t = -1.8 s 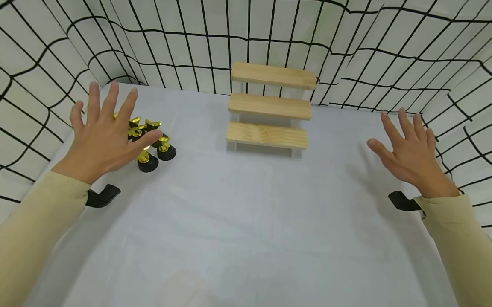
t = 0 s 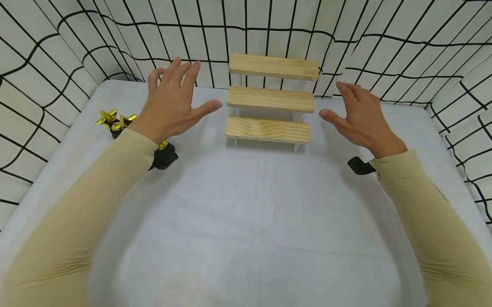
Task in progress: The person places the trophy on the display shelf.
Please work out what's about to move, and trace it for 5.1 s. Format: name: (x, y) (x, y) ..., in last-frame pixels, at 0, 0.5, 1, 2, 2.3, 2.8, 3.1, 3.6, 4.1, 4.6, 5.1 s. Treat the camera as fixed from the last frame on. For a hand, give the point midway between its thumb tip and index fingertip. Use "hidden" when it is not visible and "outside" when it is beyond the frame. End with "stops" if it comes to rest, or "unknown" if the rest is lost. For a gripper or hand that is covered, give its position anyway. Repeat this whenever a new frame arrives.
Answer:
three-tier wooden display shelf: (271, 100) (271, 100) (271, 100) (272, 100) (272, 101) (271, 106) (270, 111) (270, 118) (270, 128) (270, 135) (271, 136)
left hand: (200, 83) (223, 92) (233, 95) (235, 103) (235, 105) (232, 112) (231, 117) (230, 125) (228, 135) (226, 141) (228, 143)
right hand: (318, 96) (301, 98) (292, 98) (289, 108) (289, 109) (289, 115) (288, 119) (290, 128) (290, 137) (287, 145) (290, 145)

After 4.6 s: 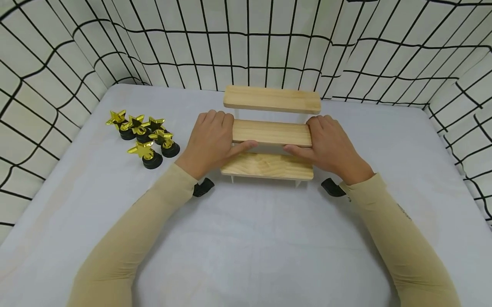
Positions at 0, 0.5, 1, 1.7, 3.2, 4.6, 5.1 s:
left hand: (229, 139) (231, 141) (219, 125) (165, 106) (104, 103) (119, 123) (119, 124)

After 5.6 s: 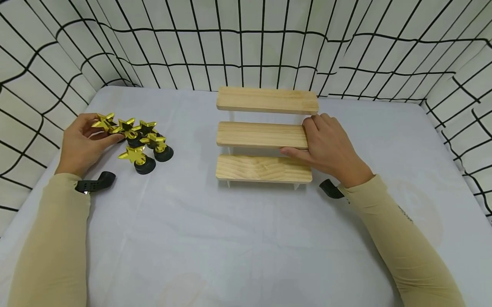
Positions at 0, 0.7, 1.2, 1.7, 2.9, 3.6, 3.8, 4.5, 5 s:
gold star trophy with black base: (108, 126) (106, 123) (103, 121) (101, 116) (92, 102) (124, 101) (136, 106) (165, 112) (188, 122)
left hand: (109, 129) (106, 125) (101, 122) (100, 120) (90, 103) (119, 103) (130, 109) (159, 114) (182, 125)

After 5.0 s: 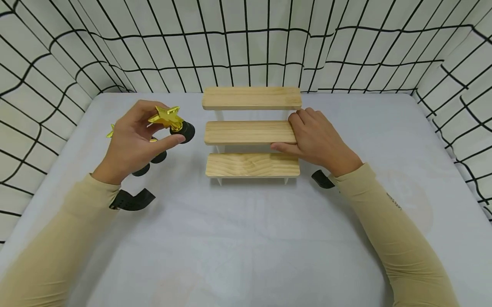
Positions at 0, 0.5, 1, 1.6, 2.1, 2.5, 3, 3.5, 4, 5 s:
gold star trophy with black base: (174, 124) (204, 132) (240, 143) (260, 155) (269, 160) (273, 163) (276, 162) (275, 157) stops
left hand: (169, 126) (196, 136) (231, 147) (252, 159) (262, 163) (267, 165) (269, 162) (267, 159) (265, 158) (245, 162)

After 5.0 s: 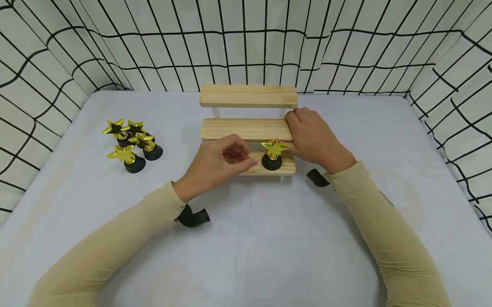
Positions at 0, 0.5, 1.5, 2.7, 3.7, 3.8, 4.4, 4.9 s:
left hand: (241, 159) (210, 137) (142, 109) (104, 109) (118, 125) (119, 126) (120, 129) (119, 130)

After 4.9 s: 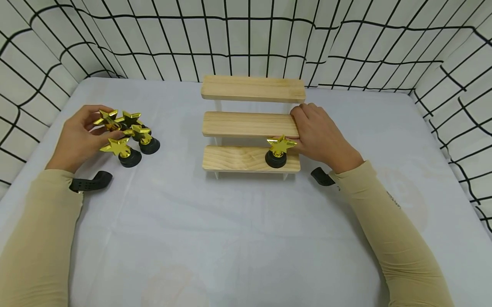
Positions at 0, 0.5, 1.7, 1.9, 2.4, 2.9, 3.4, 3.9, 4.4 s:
gold star trophy with black base: (111, 123) (111, 123) (108, 121) (107, 121) (104, 118) (101, 113) (96, 110) (80, 100) (91, 99)
left hand: (112, 122) (112, 126) (108, 122) (106, 121) (102, 118) (100, 114) (93, 109) (78, 99) (90, 101)

